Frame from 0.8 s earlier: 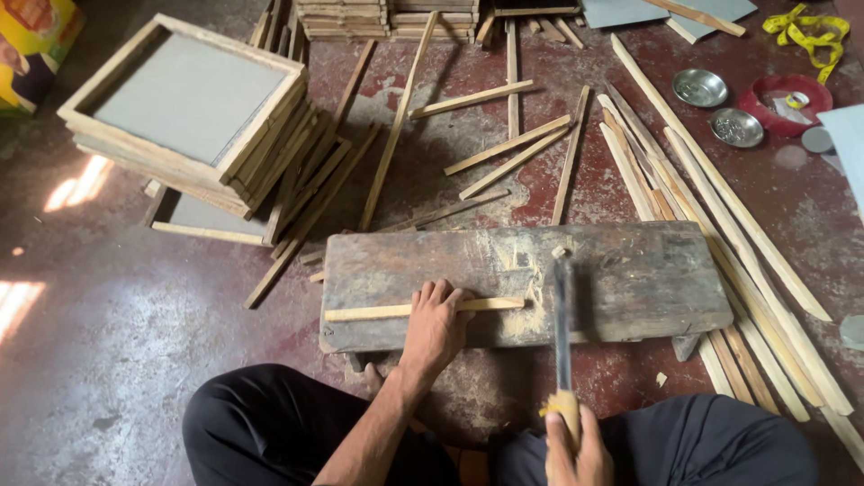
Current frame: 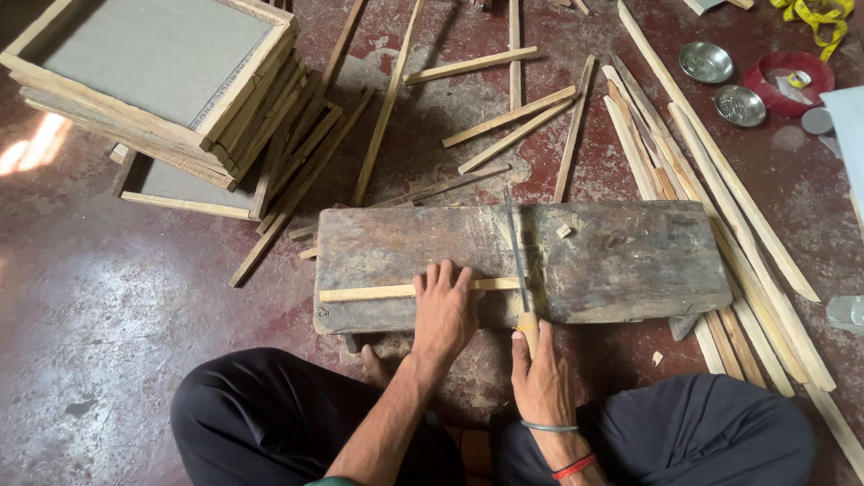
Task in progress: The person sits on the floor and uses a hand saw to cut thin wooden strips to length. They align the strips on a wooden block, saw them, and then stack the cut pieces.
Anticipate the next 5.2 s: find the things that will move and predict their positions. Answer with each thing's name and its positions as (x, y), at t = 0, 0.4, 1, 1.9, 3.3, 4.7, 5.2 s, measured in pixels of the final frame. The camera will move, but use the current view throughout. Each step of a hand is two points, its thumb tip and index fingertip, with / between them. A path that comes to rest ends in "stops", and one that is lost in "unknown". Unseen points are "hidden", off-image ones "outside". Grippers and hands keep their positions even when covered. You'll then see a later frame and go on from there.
hand saw with wooden handle: (521, 277) (522, 275) (527, 291) (525, 259) (523, 300) (530, 271) (529, 251)
left hand: (478, 288)/(474, 277) (492, 291)/(490, 275) (498, 300)/(488, 277) (500, 319)/(487, 274) (497, 299)/(487, 256) (496, 300)/(489, 257) (502, 308)/(491, 263)

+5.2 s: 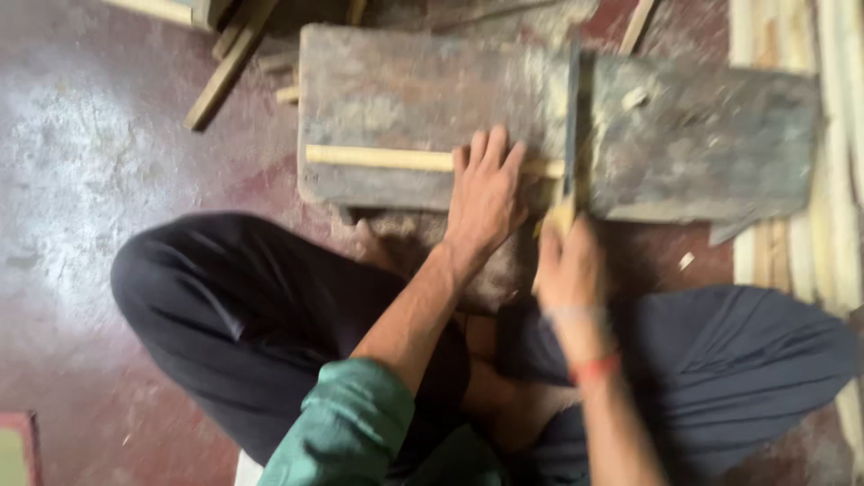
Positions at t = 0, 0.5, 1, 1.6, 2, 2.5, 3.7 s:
hand saw with wooden handle: (570, 151) (560, 222) (569, 166) (573, 151) (573, 154) (557, 233) (570, 179)
right hand: (547, 248)/(556, 253) (539, 277)/(544, 258) (543, 267)/(548, 269) (550, 259)/(548, 269) (544, 267)/(549, 266) (540, 269)/(548, 253) (547, 261)/(554, 252)

